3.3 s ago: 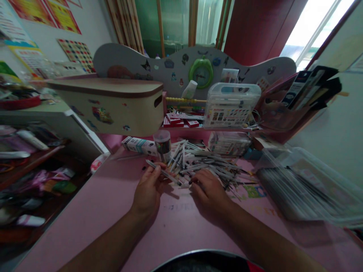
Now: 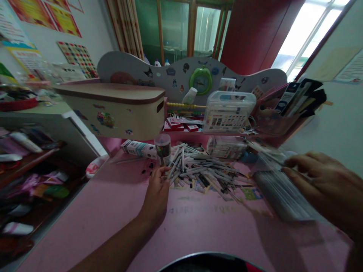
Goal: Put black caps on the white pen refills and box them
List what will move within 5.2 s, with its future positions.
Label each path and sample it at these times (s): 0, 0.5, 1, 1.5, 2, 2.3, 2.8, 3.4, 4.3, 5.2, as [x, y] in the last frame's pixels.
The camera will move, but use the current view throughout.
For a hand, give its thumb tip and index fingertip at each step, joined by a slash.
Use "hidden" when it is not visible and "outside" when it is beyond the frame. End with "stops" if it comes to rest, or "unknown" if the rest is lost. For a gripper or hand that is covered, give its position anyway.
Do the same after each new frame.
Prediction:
white pen refill: [275, 160] [295, 185] hidden hidden hidden hidden hidden hidden hidden hidden
white pen refill: hidden hidden hidden hidden hidden [171, 179] [176, 187] [172, 177] [169, 179] [167, 179]
right hand: [282, 168]/[282, 171] [294, 168]/[294, 185] [295, 189]/[299, 198] [230, 183]/[228, 188] [201, 182]/[199, 185] [204, 183]/[204, 185] [214, 170]/[217, 170] [207, 181]/[203, 182] [201, 181]/[196, 182] [182, 194]/[176, 184]

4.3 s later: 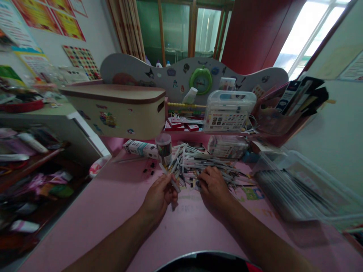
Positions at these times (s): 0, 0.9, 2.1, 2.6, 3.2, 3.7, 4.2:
left hand: [173, 173]/[173, 180] [170, 172]/[171, 178] [175, 178]/[176, 178] [175, 179]/[176, 177] [168, 175]/[170, 173] [172, 176]/[174, 175] [179, 182]/[179, 177]
right hand: [201, 180]/[197, 181] [182, 192]/[177, 183] [201, 179]/[199, 180] [194, 193]/[191, 167] [202, 185]/[200, 189] [201, 186]/[200, 189] [195, 184]/[199, 182]

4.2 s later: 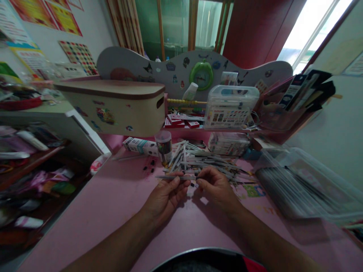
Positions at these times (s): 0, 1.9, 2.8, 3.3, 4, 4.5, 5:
white pen refill: [174, 178] [173, 179] [175, 178] [155, 171] [168, 180] [184, 183] [192, 188]
left hand: [179, 179]/[179, 175] [185, 181]/[182, 178] [183, 180]/[180, 176] [161, 166]/[163, 170] [169, 170]/[173, 173] [186, 183]/[189, 186] [192, 191]/[195, 200]

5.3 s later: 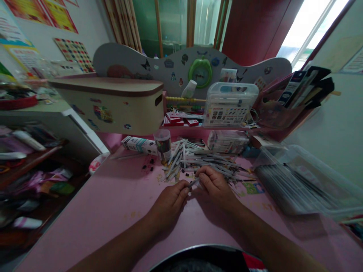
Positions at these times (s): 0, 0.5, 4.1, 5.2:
right hand: [200, 177]/[196, 179] [200, 176]/[195, 181] [218, 178]/[220, 181] [243, 177]/[239, 177]

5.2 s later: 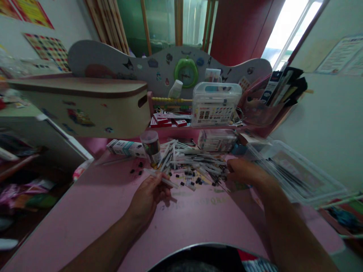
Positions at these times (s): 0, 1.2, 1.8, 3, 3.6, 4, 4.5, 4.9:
left hand: [165, 174]/[167, 180] [160, 174]/[161, 175] [160, 175]/[161, 176] [161, 176]/[163, 179] [166, 179]/[168, 177] [169, 179]/[170, 178] [171, 180]/[172, 178] [172, 180]/[172, 178]
right hand: [231, 175]/[228, 174] [216, 181]/[209, 180] [216, 180]/[207, 180] [215, 188]/[215, 188] [193, 195]/[191, 193] [185, 183]/[189, 179] [186, 183]/[189, 180] [186, 183]/[189, 182]

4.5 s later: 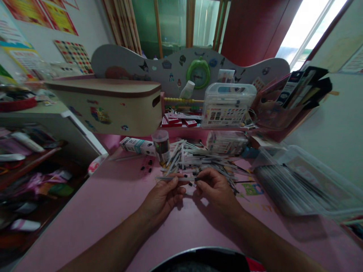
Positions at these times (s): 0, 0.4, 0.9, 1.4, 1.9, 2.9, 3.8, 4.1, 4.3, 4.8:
white pen refill: [174, 179] [174, 179] [174, 180] [174, 180] [174, 180] [175, 181] [164, 175] [163, 174] [165, 173] [178, 180]
left hand: [180, 179]/[181, 177] [181, 180]/[181, 177] [182, 180]/[183, 178] [182, 180]/[183, 178] [182, 181]/[183, 179] [183, 182]/[184, 180] [170, 172]/[171, 176] [165, 168]/[170, 175] [167, 171]/[171, 175] [180, 178]/[185, 181]

